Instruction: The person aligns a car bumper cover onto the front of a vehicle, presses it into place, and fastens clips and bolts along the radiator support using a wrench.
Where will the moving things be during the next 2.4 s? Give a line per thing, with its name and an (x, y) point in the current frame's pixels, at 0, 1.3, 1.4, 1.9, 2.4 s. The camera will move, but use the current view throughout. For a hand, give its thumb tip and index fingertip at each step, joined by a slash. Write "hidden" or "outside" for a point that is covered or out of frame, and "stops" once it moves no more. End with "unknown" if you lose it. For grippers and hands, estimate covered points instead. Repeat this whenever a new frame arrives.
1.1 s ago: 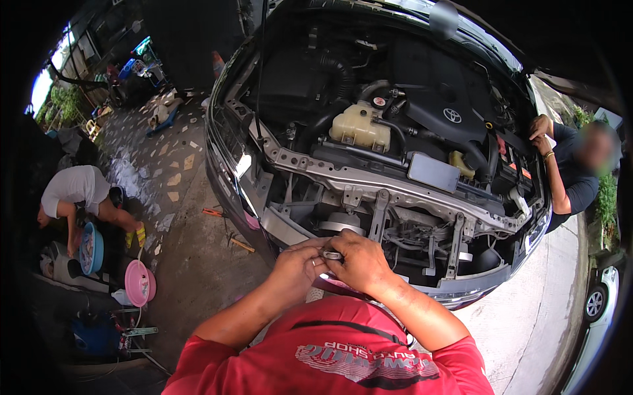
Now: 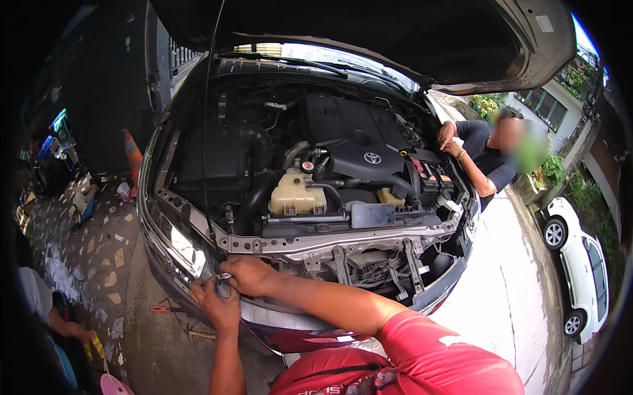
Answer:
metal wrench: (224, 277) (212, 274) (215, 272) (224, 261) hidden
left hand: (229, 287)/(214, 281) (218, 282)/(208, 278) (220, 282)/(211, 277) (234, 282)/(221, 277) (219, 277)/(208, 272)
right hand: (231, 281)/(225, 272) (216, 273)/(218, 263) (215, 265)/(216, 256) (223, 251)/(222, 241) (212, 260)/(208, 251)

